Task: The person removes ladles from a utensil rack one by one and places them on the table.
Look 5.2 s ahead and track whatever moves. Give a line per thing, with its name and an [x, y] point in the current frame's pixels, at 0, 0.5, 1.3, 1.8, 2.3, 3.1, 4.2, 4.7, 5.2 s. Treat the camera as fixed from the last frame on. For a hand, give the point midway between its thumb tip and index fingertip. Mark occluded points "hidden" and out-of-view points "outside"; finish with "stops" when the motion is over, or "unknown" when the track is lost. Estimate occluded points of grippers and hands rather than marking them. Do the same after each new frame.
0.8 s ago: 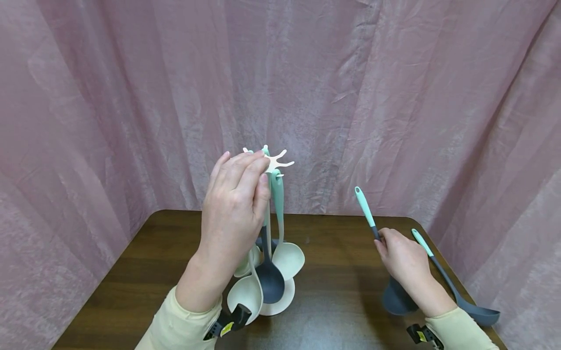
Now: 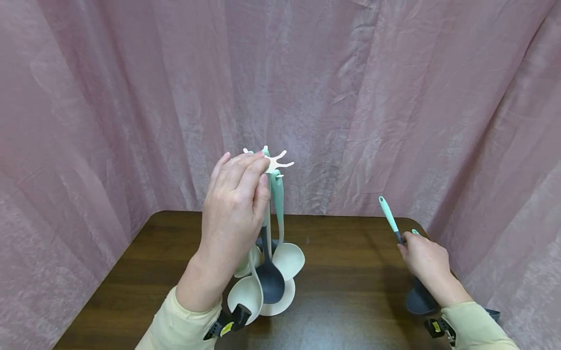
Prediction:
gray ladle with mint handle: [402, 247] [417, 253] [425, 258] stops
right hand: [397, 246] [410, 250] [424, 260] [425, 265] [425, 267] [423, 269] [409, 250] [382, 237] [358, 227]

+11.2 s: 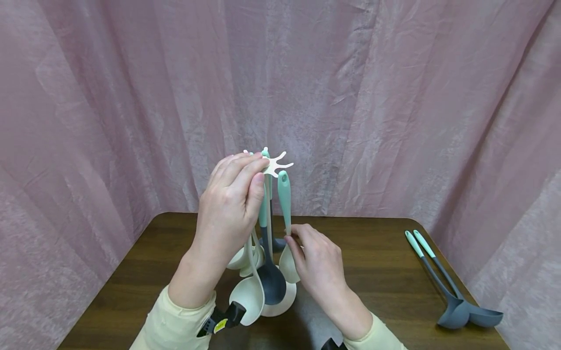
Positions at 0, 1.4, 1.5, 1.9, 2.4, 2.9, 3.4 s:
white ladle with mint handle: [288, 230] [304, 232] [306, 233] [312, 234] [321, 237] [328, 241] [333, 242]
right hand: [284, 235] [299, 240] [301, 241] [307, 243] [316, 244] [323, 247] [328, 246]

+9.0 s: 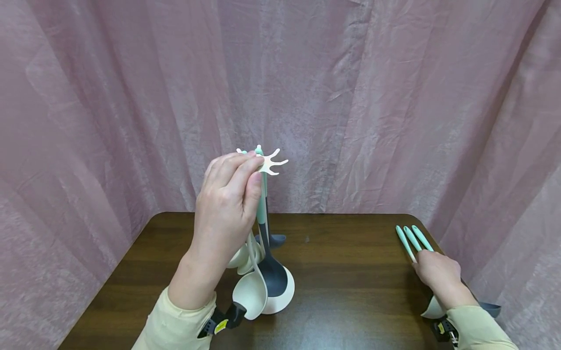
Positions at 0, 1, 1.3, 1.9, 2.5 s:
white ladle with mint handle: [415, 263] [416, 265] [408, 245] stops
left hand: [258, 165] [259, 166] [262, 167] [270, 169] [269, 171]
right hand: [414, 267] [413, 267] [408, 257] [372, 242] [336, 235]

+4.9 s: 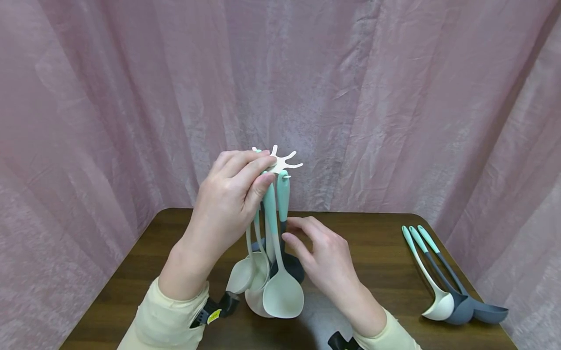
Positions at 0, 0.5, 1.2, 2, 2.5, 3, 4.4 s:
gray ladle with mint handle: [283, 228] [283, 229] [283, 229] [286, 230] [289, 231] [295, 231] [319, 233]
right hand: [281, 230] [279, 232] [277, 237] [280, 237] [282, 237] [288, 237] [312, 239]

